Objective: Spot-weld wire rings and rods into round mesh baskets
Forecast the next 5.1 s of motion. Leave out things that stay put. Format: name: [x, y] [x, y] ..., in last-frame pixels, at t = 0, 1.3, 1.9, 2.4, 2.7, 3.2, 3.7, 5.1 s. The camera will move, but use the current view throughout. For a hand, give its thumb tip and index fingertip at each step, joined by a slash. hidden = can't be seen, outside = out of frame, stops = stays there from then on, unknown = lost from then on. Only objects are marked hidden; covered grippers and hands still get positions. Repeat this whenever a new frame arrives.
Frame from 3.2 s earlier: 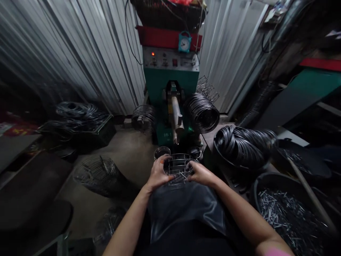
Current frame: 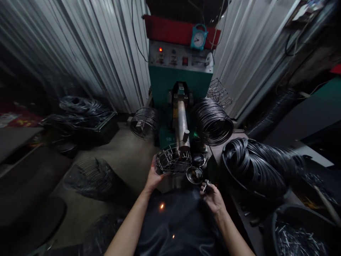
round wire mesh basket: [173, 161] [180, 187] [178, 181] [179, 174] [179, 172] [179, 163] [174, 163] [184, 189]
left hand: [169, 172]/[156, 156] [171, 193]/[173, 174] [170, 187]/[171, 169] [171, 176]/[173, 161] [173, 172]/[173, 158] [174, 164]/[171, 151] [169, 169]/[159, 156] [177, 197]/[177, 178]
right hand: [207, 185]/[207, 183] [184, 190]/[178, 187] [184, 190]/[176, 184] [186, 178]/[177, 174] [186, 174]/[178, 169] [199, 184]/[197, 180] [209, 186]/[208, 184] [187, 195]/[181, 193]

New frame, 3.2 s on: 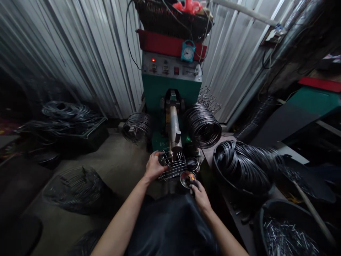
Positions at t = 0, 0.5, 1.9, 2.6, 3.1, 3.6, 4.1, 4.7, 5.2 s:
round wire mesh basket: [173, 165] [168, 165] [177, 190] [175, 182] [172, 176] [171, 173] [171, 171] [171, 166] [169, 165]
bunch of short metal rods: [192, 184] [202, 190] hidden hidden hidden hidden hidden [198, 197] [202, 200]
left hand: [168, 167]/[164, 154] [163, 172]/[152, 159] [171, 199]/[171, 179] [168, 189]/[168, 172] [165, 179]/[165, 165] [168, 172]/[166, 160] [168, 170]/[166, 158] [168, 163]/[165, 152] [170, 163]/[167, 151]
right hand: [192, 184]/[190, 181] [202, 186]/[201, 184] [181, 195]/[174, 194] [177, 191]/[173, 188] [175, 181]/[170, 179] [175, 173]/[170, 172] [177, 170]/[171, 167] [195, 194]/[195, 192] [201, 195]/[201, 193]

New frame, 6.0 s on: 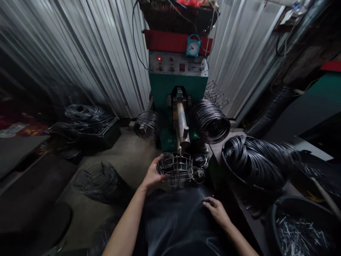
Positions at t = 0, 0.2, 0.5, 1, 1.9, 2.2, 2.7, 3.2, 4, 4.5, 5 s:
round wire mesh basket: [176, 169] [177, 178] [183, 183] [185, 187] [180, 173] [180, 172] [180, 163] [180, 161] [175, 176] [181, 184] [181, 181]
bunch of short metal rods: [209, 202] [203, 199] [194, 180] hidden hidden hidden [200, 180] [208, 194] [211, 210] [194, 185] hidden
left hand: [169, 173]/[162, 155] [169, 185]/[166, 164] [176, 191]/[178, 172] [178, 192]/[179, 175] [177, 174]/[176, 160] [177, 171]/[177, 158] [178, 163]/[175, 151] [176, 162]/[171, 148] [162, 182]/[159, 167] [175, 192]/[174, 174] [176, 188]/[174, 170]
right hand: [203, 203]/[203, 204] [196, 205]/[196, 200] [189, 189]/[192, 184] [187, 191]/[182, 189] [182, 174]/[179, 174] [182, 171]/[180, 170] [199, 181]/[197, 178] [209, 189]/[208, 187] [207, 208]/[204, 207] [190, 193]/[189, 186] [184, 189]/[178, 183]

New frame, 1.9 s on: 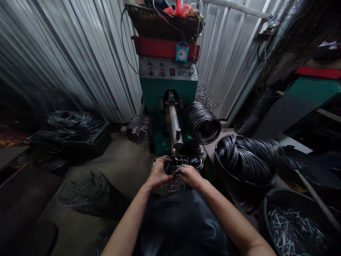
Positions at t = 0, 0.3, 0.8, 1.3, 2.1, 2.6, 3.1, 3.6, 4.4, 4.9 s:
round wire mesh basket: [175, 174] [175, 173] [174, 164] [174, 162] [171, 178] [176, 184] [176, 181] [175, 175] [174, 172] [175, 164]
bunch of short metal rods: hidden hidden [195, 179] [203, 192] [207, 208] [189, 184] hidden hidden hidden [189, 174]
left hand: [172, 175]/[171, 162] [172, 173]/[171, 159] [173, 165]/[169, 153] [171, 163]/[166, 150] [157, 184]/[154, 170] [171, 193]/[169, 175] [171, 189]/[169, 172] [171, 178]/[170, 164] [173, 173]/[171, 161] [173, 163]/[169, 153]
right hand: [177, 175]/[175, 175] [177, 171]/[175, 171] [194, 180]/[192, 177] [204, 187]/[203, 186] [203, 206]/[201, 205] [185, 193]/[184, 186] [179, 190]/[173, 184] [180, 179]/[174, 177] [181, 173]/[174, 172] [185, 174]/[184, 169]

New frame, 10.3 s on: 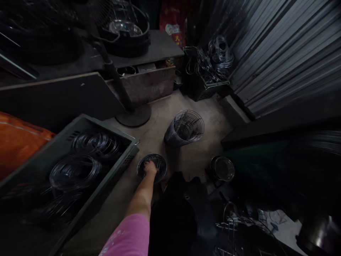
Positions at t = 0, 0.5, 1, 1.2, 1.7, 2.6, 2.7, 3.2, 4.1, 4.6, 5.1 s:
round wire mesh basket: [237, 231] [237, 231] [237, 253] [217, 243] [215, 248] outside outside outside outside outside outside
left hand: [159, 169]/[150, 160] [214, 228]/[215, 207] outside outside outside outside outside [289, 223]/[296, 208] outside/[276, 234] outside outside

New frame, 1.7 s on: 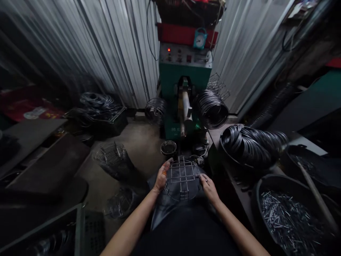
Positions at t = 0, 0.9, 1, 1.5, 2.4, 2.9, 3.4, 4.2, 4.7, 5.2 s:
round wire mesh basket: [183, 178] [181, 186] [181, 184] [180, 177] [181, 181] stops
wire ring with cross rods: hidden hidden hidden hidden hidden hidden hidden [156, 187] [145, 153] [178, 164]
left hand: [168, 164]/[172, 160] [170, 170]/[174, 167] [167, 171]/[172, 168] [165, 135]/[163, 129] [147, 146]/[147, 143] [165, 174]/[165, 170] [167, 179]/[167, 172] [174, 200]/[163, 174] [134, 156]/[132, 165] [161, 164]/[162, 166]
right hand: [200, 175]/[196, 177] [217, 133]/[215, 135] [219, 127]/[216, 129] [224, 129]/[225, 129] [196, 164]/[194, 165] [193, 172]/[190, 168] [193, 173]/[190, 168] [194, 179]/[192, 173] [197, 172]/[196, 167] [195, 170]/[193, 172]

